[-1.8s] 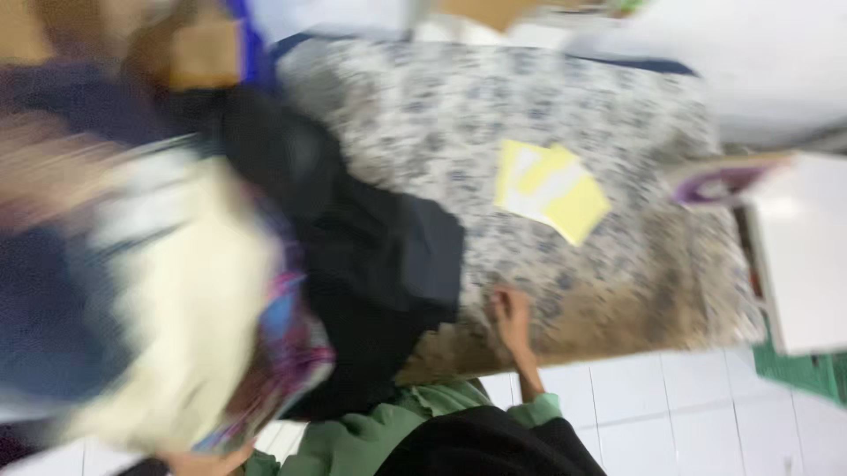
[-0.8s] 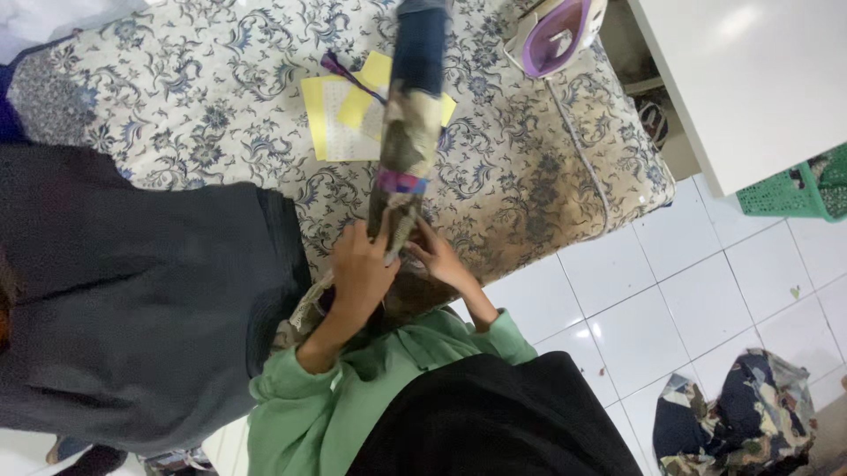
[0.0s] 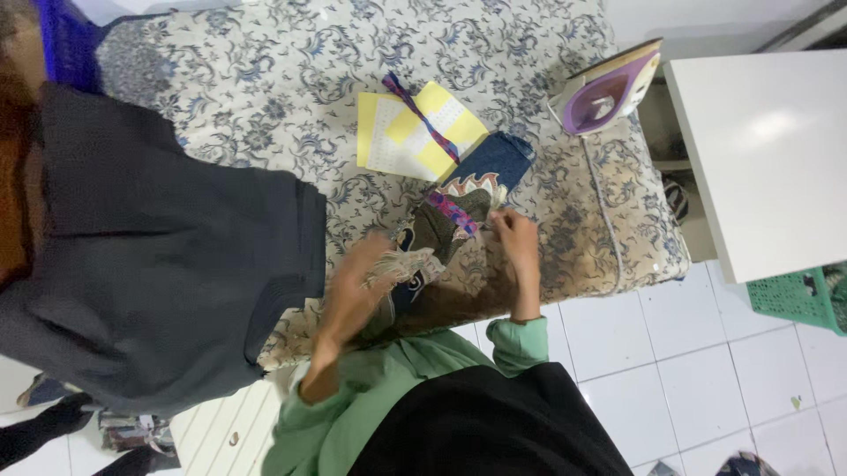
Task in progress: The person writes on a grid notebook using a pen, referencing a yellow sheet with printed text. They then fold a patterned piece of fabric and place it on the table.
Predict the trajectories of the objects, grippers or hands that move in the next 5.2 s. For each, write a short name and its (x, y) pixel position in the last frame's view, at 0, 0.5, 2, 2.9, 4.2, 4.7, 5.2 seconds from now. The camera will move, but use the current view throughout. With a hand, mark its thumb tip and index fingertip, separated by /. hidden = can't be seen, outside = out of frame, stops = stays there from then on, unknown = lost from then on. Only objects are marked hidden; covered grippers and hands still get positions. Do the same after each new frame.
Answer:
navy patterned batik fabric: (447, 225) (434, 228) (411, 181) (406, 240) (399, 236) stops
purple fabric strip with paper tag: (453, 212) (454, 200) (434, 136) (434, 136) (439, 178) (421, 187) (429, 180)
left hand: (389, 281)/(382, 254) (348, 318)/(342, 305) (224, 371)/(234, 373) (384, 248)/(366, 213) (377, 245)/(360, 211) stops
right hand: (494, 217)/(498, 218) (447, 249)/(464, 223) (484, 288)/(476, 288) (452, 200)/(456, 187) (465, 159)/(474, 162) (455, 192)/(448, 190) (458, 205)/(447, 200)

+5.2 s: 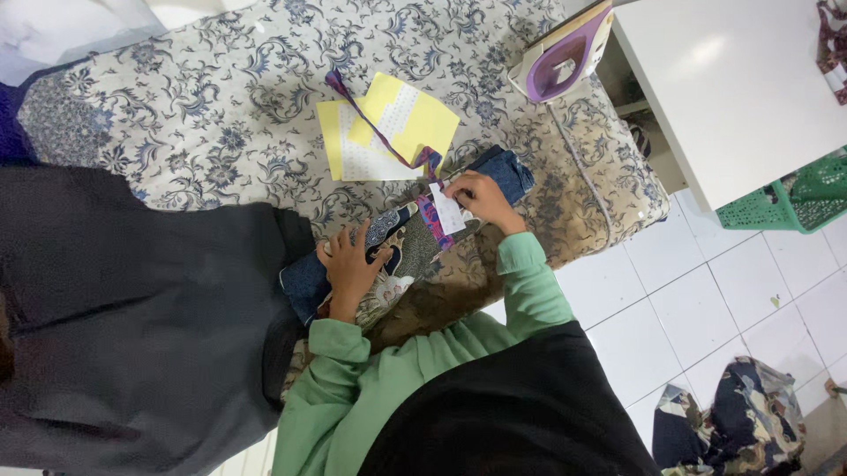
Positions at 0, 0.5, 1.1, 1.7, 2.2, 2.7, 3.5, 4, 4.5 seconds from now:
navy patterned batik fabric: (406, 238) (406, 234) (404, 235) (405, 237) (400, 241) (399, 233) (406, 239) (438, 260) (438, 260)
purple fabric strip with paper tag: (429, 178) (427, 173) (423, 160) (440, 146) (448, 113) (425, 161) (431, 167) (436, 206) (403, 239)
left hand: (390, 251)/(366, 221) (390, 250)/(366, 222) (387, 251)/(364, 221) (388, 251)/(359, 220) (389, 249)/(357, 226) (386, 248)/(354, 227) (399, 283)/(399, 270) (420, 245)/(431, 231) (396, 223)/(396, 221)
right hand: (459, 195)/(448, 192) (448, 176)/(444, 172) (433, 157)/(439, 158) (461, 148)/(458, 150) (491, 68)/(510, 38) (417, 201)/(420, 199) (462, 228)/(458, 223) (430, 258)/(438, 254) (452, 291)/(451, 284)

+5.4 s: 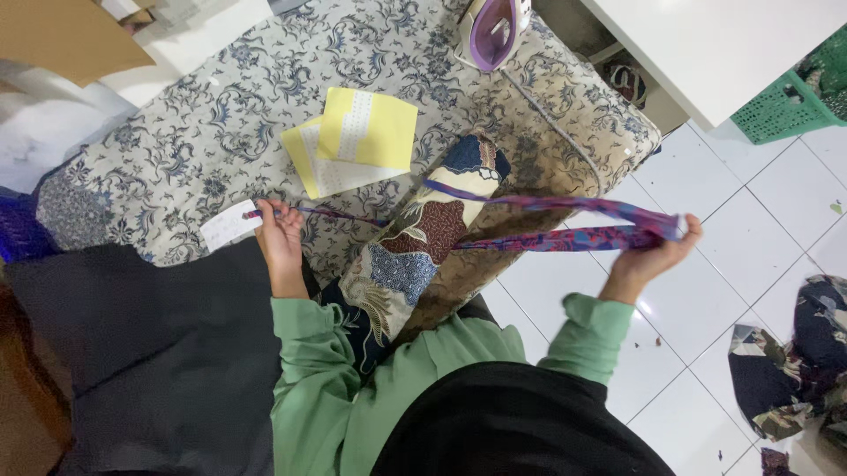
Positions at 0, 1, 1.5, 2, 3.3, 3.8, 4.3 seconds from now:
navy patterned batik fabric: (417, 242) (437, 244) (384, 207) (371, 175) (350, 150) (350, 160) (352, 149)
purple fabric strip with paper tag: (569, 235) (556, 240) (547, 241) (539, 232) (524, 213) stops
left hand: (261, 200)/(277, 205) (425, 317)/(419, 267) (318, 215)/(316, 191) (365, 234)/(356, 210) (311, 163)/(294, 142) (332, 177)/(325, 141) (350, 147)/(343, 124)
right hand: (673, 222)/(687, 218) (469, 261)/(471, 264) (463, 251)/(463, 248) (462, 245)/(465, 243) (431, 221)/(422, 199) stops

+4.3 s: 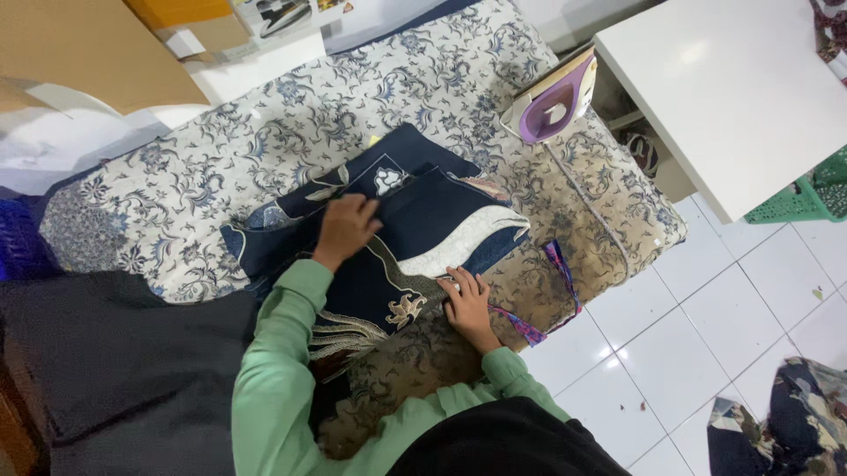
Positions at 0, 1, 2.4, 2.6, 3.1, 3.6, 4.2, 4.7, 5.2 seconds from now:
navy patterned batik fabric: (384, 238) (379, 260) (389, 242) (395, 256) (395, 260) (393, 262) (394, 277) (416, 271) (404, 284)
yellow sheet with narrow label strip: (373, 140) (373, 140) (373, 140) (373, 140) (423, 147) (464, 93) (461, 129) stops
yellow sheet covered in white labels: (354, 176) (354, 176) (354, 176) (354, 176) (354, 176) (354, 176) (404, 159) (551, 136) (522, 449)
left hand: (373, 220)/(367, 198) (291, 290)/(278, 287) (364, 180)/(356, 147) (363, 190)/(379, 168) (361, 214)/(382, 196) (358, 212)/(381, 195) (362, 208)/(383, 199) (425, 262)/(410, 256) (453, 392)/(454, 347)
right hand: (449, 302)/(441, 280) (449, 311)/(440, 288) (468, 168)/(470, 164) (481, 229)/(474, 224) (450, 149)/(452, 131) (473, 109)/(488, 84) (438, 134)/(435, 122) (616, 169)/(623, 161) (532, 394)/(515, 392)

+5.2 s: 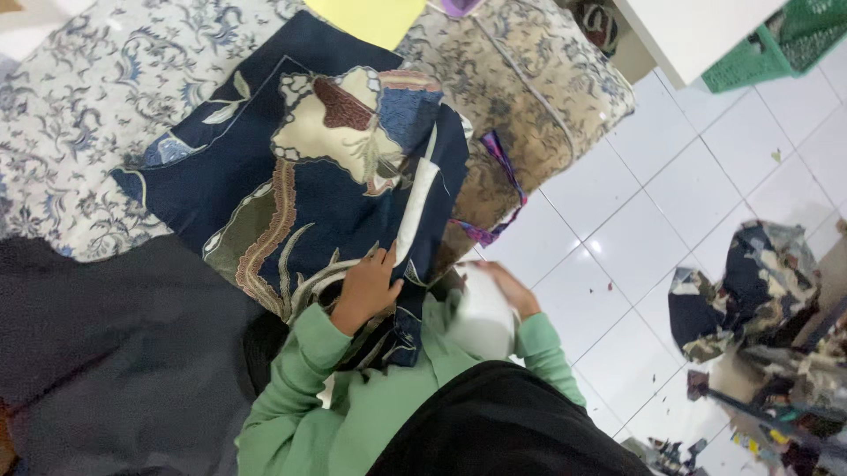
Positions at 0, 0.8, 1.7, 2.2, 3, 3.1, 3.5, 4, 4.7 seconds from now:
navy patterned batik fabric: (324, 185) (378, 270) (367, 251) (349, 173) (355, 175) (413, 198) stops
yellow sheet covered in white labels: (479, 315) (461, 388) (511, 334) (459, 228) (518, 169) (533, 176) (548, 215) (476, 255) (479, 215)
left hand: (402, 280)/(393, 238) (295, 280)/(274, 286) (235, 212)/(227, 215) (267, 133)/(226, 122) (200, 198)/(132, 187) (265, 186)/(219, 168) (448, 227)/(446, 197) (391, 242)/(386, 213) (405, 223)/(403, 211)
right hand: (481, 266)/(466, 268) (417, 283)/(417, 281) (497, 240)/(487, 242) (474, 192)/(476, 192) (510, 130)/(514, 134) (513, 139)/(520, 147) (534, 199)/(535, 175) (455, 210)/(441, 194) (414, 213)/(416, 203)

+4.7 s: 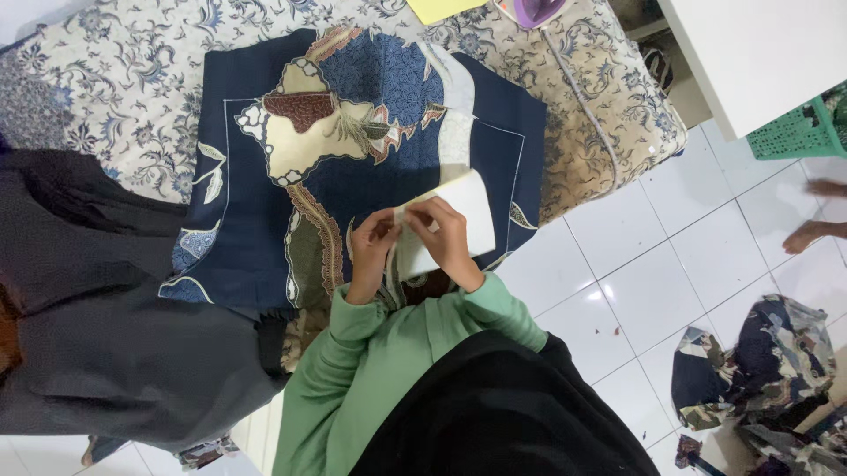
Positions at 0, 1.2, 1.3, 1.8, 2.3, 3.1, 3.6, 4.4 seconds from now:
yellow sheet covered in white labels: (447, 222) (448, 168) (447, 168) (435, 176) (425, 187) (443, 191) (382, 216) (381, 213)
left hand: (399, 227)/(400, 215) (415, 227)/(417, 222) (416, 227)/(418, 223) (413, 227)/(413, 229) (395, 216)/(394, 222) (407, 215)/(402, 223) (319, 205)/(317, 200) (317, 208)/(315, 203)
right hand: (408, 218)/(412, 208) (422, 222)/(433, 213) (424, 223)/(434, 213) (415, 229)/(425, 219) (418, 233)/(426, 221) (411, 239)/(419, 225) (477, 154)/(481, 162) (479, 172)/(482, 172)

